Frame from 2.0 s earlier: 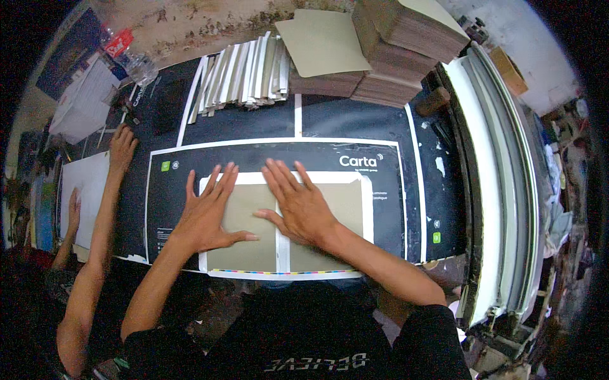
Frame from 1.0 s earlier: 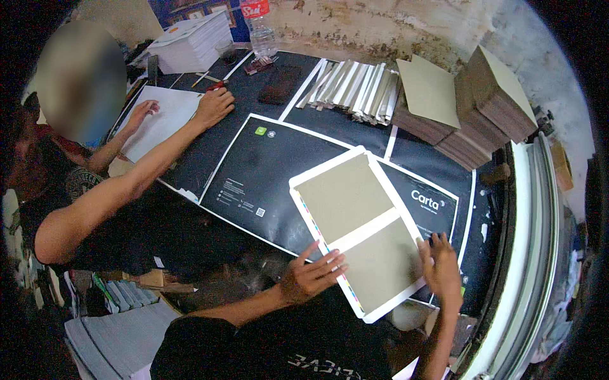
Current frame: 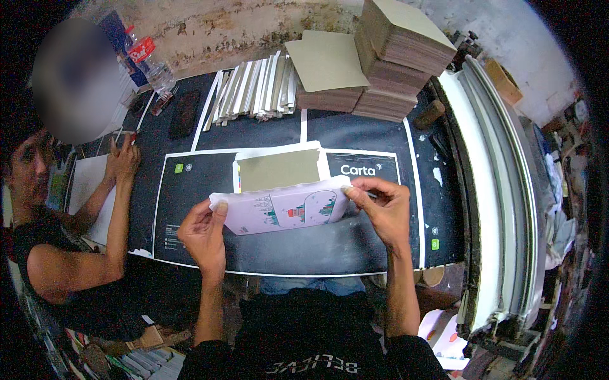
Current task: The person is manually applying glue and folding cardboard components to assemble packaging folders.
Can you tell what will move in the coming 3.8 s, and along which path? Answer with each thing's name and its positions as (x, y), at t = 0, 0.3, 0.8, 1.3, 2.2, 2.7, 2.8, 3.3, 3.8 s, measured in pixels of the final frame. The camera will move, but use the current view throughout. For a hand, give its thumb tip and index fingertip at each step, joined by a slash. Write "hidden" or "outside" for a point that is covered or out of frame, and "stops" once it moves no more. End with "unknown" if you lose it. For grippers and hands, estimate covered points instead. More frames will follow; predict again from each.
printed cardboard folder: (281, 190) (278, 190) (272, 189) (269, 192) (267, 197) (276, 195) (274, 192) (280, 190) (290, 189)
left hand: (224, 206)/(214, 197) (216, 210)/(209, 205) (236, 207)/(220, 199) (264, 232)/(263, 217) (251, 219)/(246, 212) (241, 215)/(247, 210) (236, 213)/(245, 208) (223, 213)/(237, 214) (294, 249)/(213, 201)
right hand: (347, 192)/(348, 184) (344, 199)/(347, 189) (300, 231)/(282, 210) (299, 240)/(284, 214) (329, 219)/(312, 201) (343, 212)/(346, 203) (345, 208)/(349, 201) (341, 210)/(338, 203) (339, 211)/(348, 204)

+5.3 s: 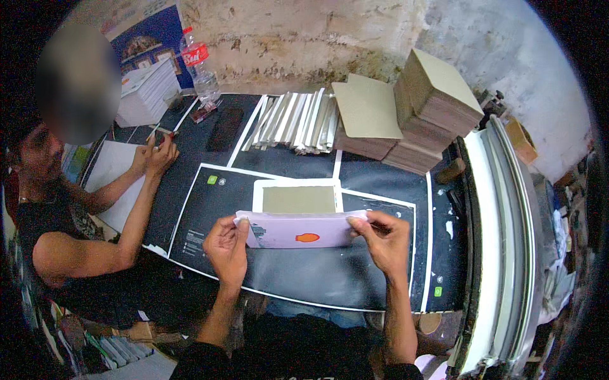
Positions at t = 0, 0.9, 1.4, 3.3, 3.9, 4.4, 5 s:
printed cardboard folder: (300, 217) (253, 222) (268, 218) (204, 229) (129, 151) stops
black smartphone: (226, 129) (226, 129) (226, 129) (226, 129) (226, 129) (222, 121) (248, 125)
left hand: (243, 224)/(241, 218) (265, 231)/(264, 223) (266, 234)/(265, 228) (195, 195)/(191, 189) (231, 153)/(198, 137) (239, 143)/(207, 132) (270, 147)/(234, 141)
right hand: (351, 223)/(352, 216) (325, 241)/(313, 219) (334, 257)/(316, 229) (333, 228)/(334, 220) (329, 197)/(330, 196) (322, 188)/(324, 187) (255, 166)/(273, 121)

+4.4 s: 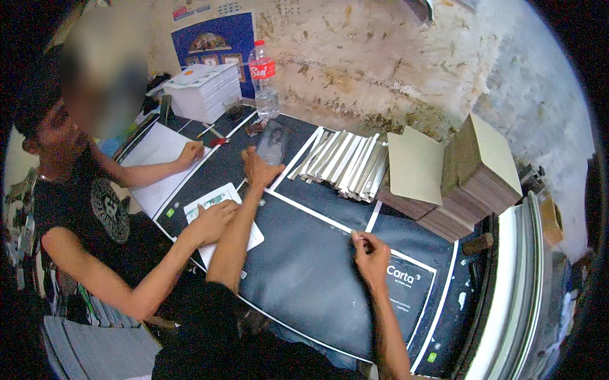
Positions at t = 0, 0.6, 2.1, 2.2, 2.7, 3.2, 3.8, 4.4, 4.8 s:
black smartphone: (273, 142) (297, 152) (302, 151) (303, 151) (302, 150) (306, 152) (313, 153) (321, 156) (315, 155)
left hand: (284, 167)/(256, 148) (314, 180)/(280, 165) (318, 182)/(282, 163) (315, 181)/(281, 163) (309, 181)/(280, 163) (319, 185)/(283, 163) (321, 187)/(289, 164) stops
right hand: (353, 234)/(355, 233) (295, 197)/(323, 159) (290, 202)/(317, 161) (295, 201)/(320, 162) (291, 205)/(309, 167) (295, 199)/(318, 160) (306, 187)/(341, 146) (300, 189)/(334, 144) (319, 174)/(340, 149)

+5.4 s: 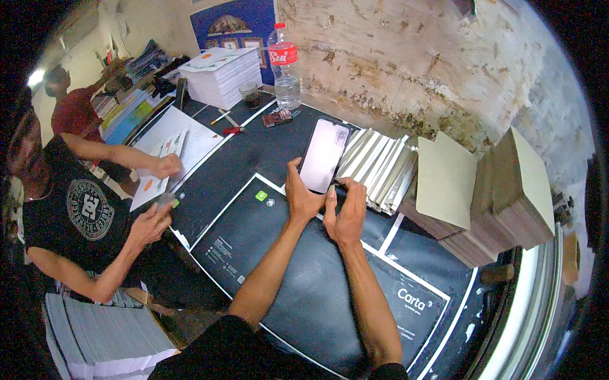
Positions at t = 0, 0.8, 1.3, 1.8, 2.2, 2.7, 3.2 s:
black smartphone: (324, 156) (301, 120) (306, 107) (291, 108) (292, 108) (292, 107) (299, 104)
left hand: (331, 185)/(301, 160) (293, 144)/(280, 112) (297, 127)/(293, 98) (276, 128)/(270, 99) (278, 130)/(266, 98) (281, 127)/(269, 96) (293, 121)/(287, 96)
right hand: (333, 190)/(340, 180) (311, 194)/(319, 208) (317, 194)/(325, 207) stops

